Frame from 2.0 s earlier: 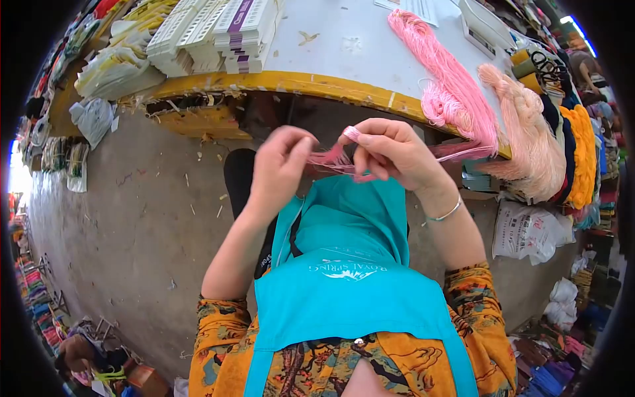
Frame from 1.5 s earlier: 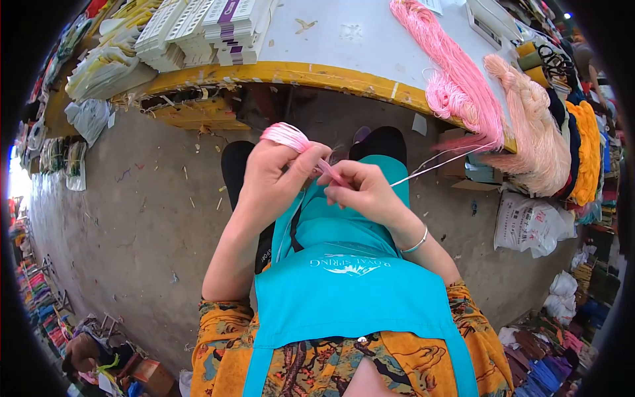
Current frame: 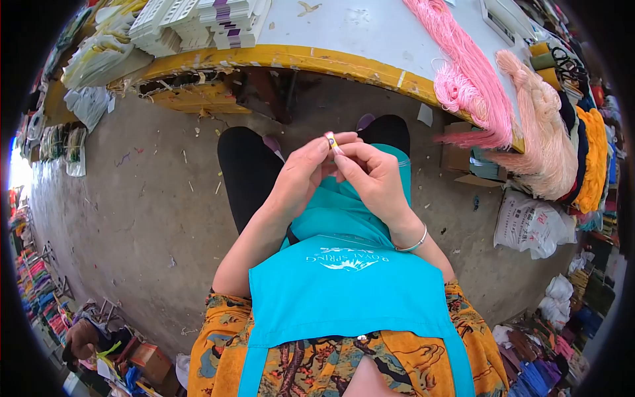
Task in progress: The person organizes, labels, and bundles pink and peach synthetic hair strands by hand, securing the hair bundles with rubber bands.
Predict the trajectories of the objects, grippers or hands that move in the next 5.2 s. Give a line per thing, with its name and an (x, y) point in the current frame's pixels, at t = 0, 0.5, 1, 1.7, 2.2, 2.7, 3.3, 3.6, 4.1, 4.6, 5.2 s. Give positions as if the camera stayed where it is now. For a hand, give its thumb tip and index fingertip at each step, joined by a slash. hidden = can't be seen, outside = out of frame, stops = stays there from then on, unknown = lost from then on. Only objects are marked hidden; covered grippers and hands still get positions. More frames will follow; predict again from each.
thin pink hair bundle: (334, 147) (326, 135) (329, 134) (329, 136) (328, 139) (333, 142) (352, 155) (337, 150) (342, 164) (345, 151) (348, 157)
left hand: (323, 141)/(351, 140) (318, 136)/(327, 123) (329, 140)/(333, 122) (335, 146)/(336, 126) (333, 152)/(334, 129) (336, 154)/(340, 129) (334, 147)/(337, 151) (334, 148)/(334, 155) (335, 145)/(338, 148) (336, 150)/(338, 154) (335, 151)/(336, 155)
right hand: (339, 158)/(331, 151) (346, 153)/(345, 146) (345, 152)/(344, 145) (350, 148)/(344, 152) (344, 155)/(347, 151) (351, 150)/(350, 156) (349, 156)/(352, 147) (349, 155)/(349, 151) (354, 146)/(349, 146) (348, 155)/(348, 147) (349, 159)/(352, 154)

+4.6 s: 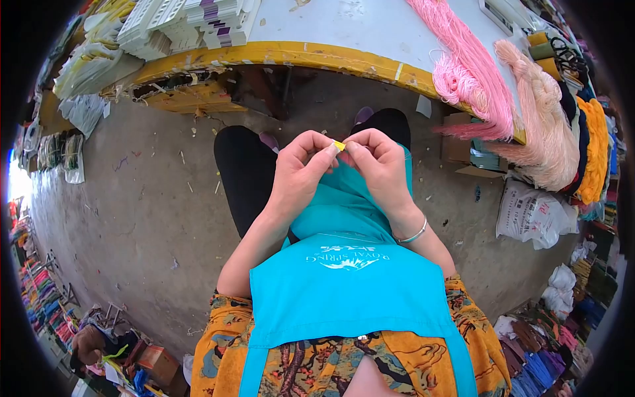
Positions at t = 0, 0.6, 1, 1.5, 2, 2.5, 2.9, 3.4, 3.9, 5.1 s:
thin pink hair bundle: (342, 149) (346, 155) (360, 159) (351, 160) (351, 162) (346, 153) (343, 137) (334, 105) (334, 104) (345, 153)
small yellow tape piece: (339, 146) (337, 147) (342, 151) (341, 159) (350, 151) (359, 143) (348, 108) (342, 79) (340, 74) hidden
small white label: hidden hidden hidden hidden (334, 168) (333, 153) (331, 138) (322, 108) (325, 107) (333, 147)
left hand: (333, 149)/(336, 152) (332, 149)/(334, 153) (339, 157)/(335, 156) (333, 164)/(332, 161) (331, 173)/(330, 171) (327, 158)/(332, 154) (327, 139)/(331, 139) (320, 109)/(323, 111) (321, 108)/(324, 110) (326, 150)/(329, 149)
right hand: (346, 152)/(346, 145) (347, 157)/(350, 152) (352, 158)/(355, 155) (346, 161)/(347, 160) (373, 139)/(369, 140) (366, 143)/(357, 142) (349, 107)/(344, 121) (341, 79)/(335, 86) (345, 72)/(337, 77) (348, 139)/(345, 143)

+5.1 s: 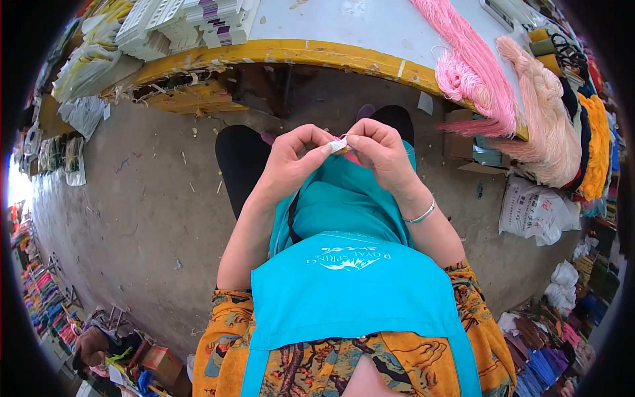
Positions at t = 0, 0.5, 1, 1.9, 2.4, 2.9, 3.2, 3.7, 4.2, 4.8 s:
thin pink hair bundle: (349, 152) (349, 132) (358, 145) (352, 150) (348, 150) (342, 149) (348, 152) (344, 154) (339, 153) (338, 153)
small white label: (337, 146) (343, 153) (235, 97) (220, 70) (218, 69) (222, 71) (219, 87) (193, 77) (192, 75) (204, 78)
left hand: (330, 148)/(332, 148) (332, 158)/(335, 157) (231, 102)/(234, 102) (216, 69)/(221, 68) (219, 68)/(222, 69) (224, 69)/(224, 70) (220, 89)/(218, 91) (193, 78)/(194, 76) (190, 76)/(194, 75) (205, 80)/(207, 83)
right hand: (352, 137)/(349, 141) (360, 125)/(357, 130) (375, 143)/(378, 144) (365, 147)/(366, 151) (361, 148)/(362, 152) (354, 148)/(355, 150) (363, 150)/(363, 153) (359, 151)/(360, 154) (353, 152)/(355, 155) (352, 151)/(354, 154)

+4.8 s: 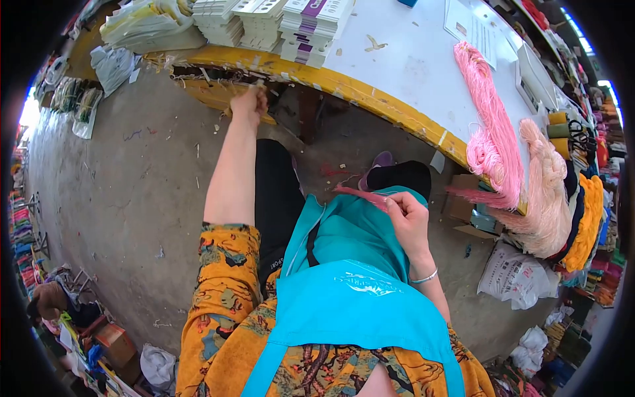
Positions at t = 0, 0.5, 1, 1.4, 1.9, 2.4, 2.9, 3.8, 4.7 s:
thin pink hair bundle: (376, 199) (378, 203) (377, 200) (378, 202) (374, 192) (365, 191) (356, 190) (345, 188) (417, 199)
small white label: (259, 83) (286, 85) (282, 84) (272, 98) hidden hidden hidden hidden hidden
left hand: (259, 85)/(260, 89) (289, 86)/(289, 87) (289, 85)/(289, 86) (273, 97)/(273, 99) (236, 77)/(238, 73) (244, 79)/(245, 77) (205, 82)/(206, 83) (189, 74)/(191, 76) (424, 214)/(408, 223)

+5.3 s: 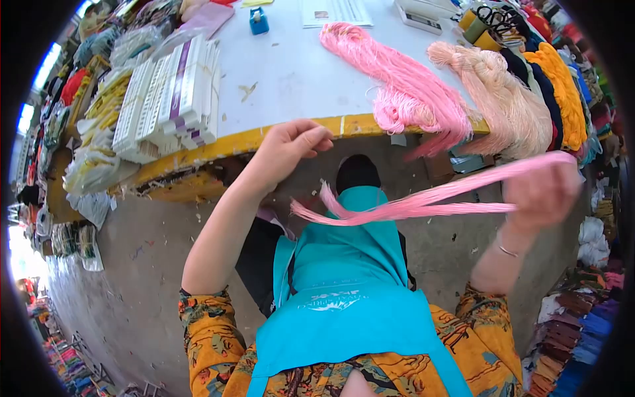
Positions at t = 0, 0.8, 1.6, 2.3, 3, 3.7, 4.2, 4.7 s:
thin pink hair bundle: (531, 167) (542, 179) (522, 200) (405, 188) (451, 188) (460, 191) (465, 199) (470, 206)
large pink hair hank: (409, 84) (409, 84) (409, 84) (409, 84) (409, 84) (398, 97) (401, 64) (403, 16)
thin pink hair bundle with yellow band: hidden hidden outside (356, 191) (435, 177) (445, 179) (452, 186) (458, 193)
left hand: (321, 127)/(329, 137) (358, 37)/(359, 37) unknown
right hand: (576, 179)/(572, 199) (564, 188)/(559, 177) (541, 200)/(537, 194) (378, 195)/(370, 192) (436, 190)/(432, 200) (447, 191)/(443, 196) unknown

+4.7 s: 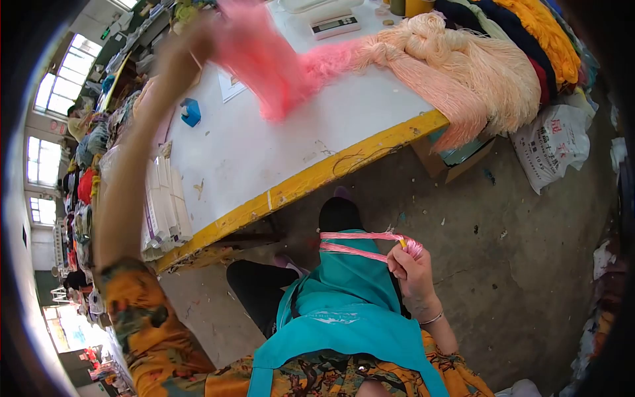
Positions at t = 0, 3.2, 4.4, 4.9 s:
thin pink hair bundle: (414, 249) (376, 251) (321, 252) (340, 261)
large pink hair hank: (268, 60) (328, 42) (286, 137) (286, 137)
thin pink hair bundle with yellow band: (394, 238) (385, 228) (306, 246) (324, 255)
thin peach hair bundle: hidden hidden (283, 139) (228, 113)
right hand: (398, 250)/(393, 260) (398, 235)/(389, 241) (310, 256)/(305, 265) (326, 263)/(322, 273)

